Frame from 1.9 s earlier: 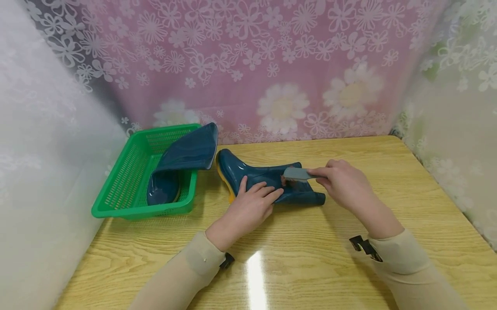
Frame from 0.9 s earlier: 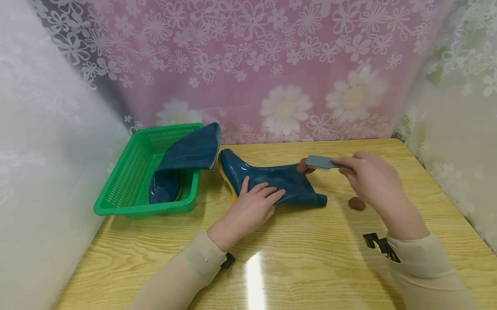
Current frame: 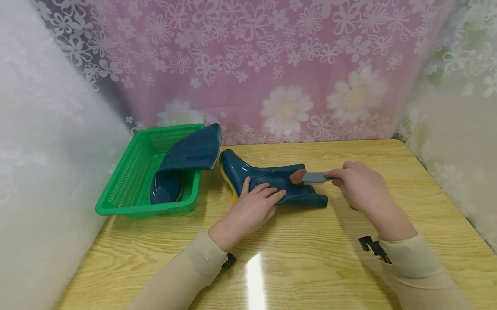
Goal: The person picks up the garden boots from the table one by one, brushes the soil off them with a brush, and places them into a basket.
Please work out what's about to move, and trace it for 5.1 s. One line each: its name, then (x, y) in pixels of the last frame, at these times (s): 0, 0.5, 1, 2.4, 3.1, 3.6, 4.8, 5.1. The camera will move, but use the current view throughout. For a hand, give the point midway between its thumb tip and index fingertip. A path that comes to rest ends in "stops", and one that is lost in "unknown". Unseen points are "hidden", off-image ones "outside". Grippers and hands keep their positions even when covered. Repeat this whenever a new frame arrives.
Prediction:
blue rubber boot with yellow sole: (262, 182) (262, 181) (262, 181) (266, 185) (266, 186) (265, 185) (271, 184) (272, 183)
gray-blue scrub brush: (320, 177) (335, 182) (349, 190) (372, 170) stops
large brown soil clump: (297, 177) (312, 179) (327, 184) (365, 187) stops
right hand: (333, 179) (349, 186) (363, 194) (387, 179) stops

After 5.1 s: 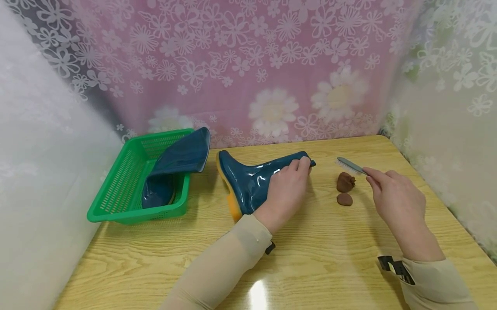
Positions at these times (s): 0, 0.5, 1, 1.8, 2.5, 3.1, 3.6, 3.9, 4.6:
blue rubber boot with yellow sole: (259, 183) (258, 177) (265, 173) (277, 168) (289, 170) (281, 170) (265, 168) (256, 167) (244, 171)
brown soil patch: hidden hidden hidden hidden hidden (284, 186) (277, 182) (273, 179) (267, 177)
left hand: (313, 168) (310, 159) (312, 154) (314, 146) (306, 143) (286, 143) (259, 139) (243, 142) (220, 149)

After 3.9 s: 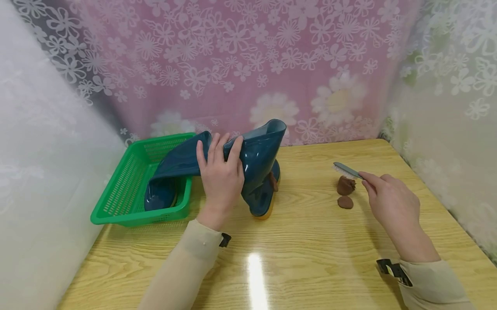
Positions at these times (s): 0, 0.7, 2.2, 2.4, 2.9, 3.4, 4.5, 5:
blue rubber boot with yellow sole: (257, 170) (245, 173) (234, 183) (232, 183) (235, 184) (245, 185) (251, 186) (252, 186)
gray-blue scrub brush: (353, 171) (349, 171) (328, 172) (322, 168) (304, 160) (289, 163) (277, 174) (280, 174)
brown soil patch: (273, 181) (268, 179) (243, 176) (241, 176) (245, 178) (261, 178) (269, 180) (273, 182)
left hand: (244, 145) (222, 151) (226, 158) (222, 160) (222, 161) (230, 161) (239, 164) (239, 164)
right hand: (366, 180) (362, 178) (343, 179) (335, 175) (317, 166) (304, 169) (290, 178) (293, 177)

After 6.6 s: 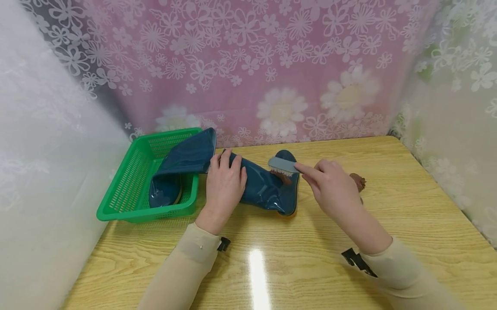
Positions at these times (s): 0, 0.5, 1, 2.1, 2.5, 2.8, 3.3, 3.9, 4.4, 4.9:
gray-blue scrub brush: (290, 166) (297, 170) (306, 167) (299, 165) (293, 174) (297, 168) (295, 171) (294, 167) (300, 171) (310, 166)
brown soil patch: (283, 177) (286, 179) (288, 176) (286, 174) (286, 179) (288, 177) (286, 178) (288, 176) (292, 177) (299, 174)
right hand: (305, 171) (310, 174) (319, 170) (311, 171) (306, 177) (311, 173) (309, 175) (308, 172) (313, 175) (324, 170)

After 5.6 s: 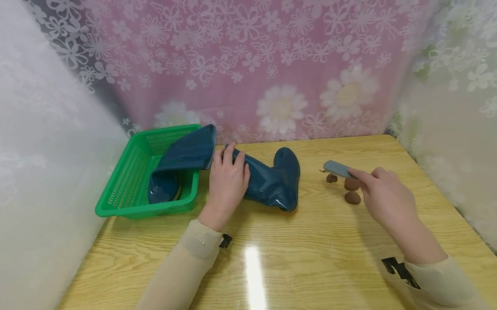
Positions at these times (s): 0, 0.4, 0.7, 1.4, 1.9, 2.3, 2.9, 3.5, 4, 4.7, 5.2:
gray-blue scrub brush: (344, 171) (359, 176) (365, 177) (370, 177) (369, 176) (370, 175) stops
brown soil patch: (332, 178) (344, 183) (344, 181) (348, 179) (347, 178) (346, 177) (347, 185) stops
left hand: (250, 158) (250, 158) (250, 158) (250, 158) (251, 159) (252, 163) (251, 173) (279, 173) (309, 178) (305, 184) (303, 187)
right hand: (358, 177) (372, 183) (378, 184) (384, 183) stops

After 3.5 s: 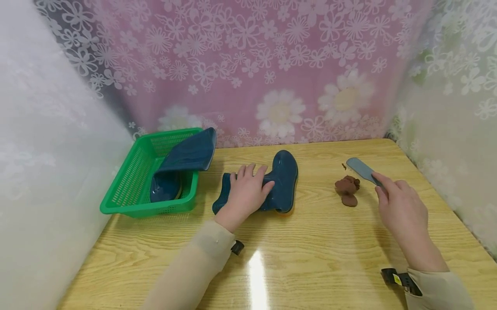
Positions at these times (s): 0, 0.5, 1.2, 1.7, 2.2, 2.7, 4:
blue rubber boot with yellow sole: (261, 190) (261, 191) (261, 191) (261, 191) (261, 192) (259, 190) (261, 153)
left hand: (276, 174) (305, 179) (302, 186) (300, 189) (297, 190) (296, 192) (291, 161)

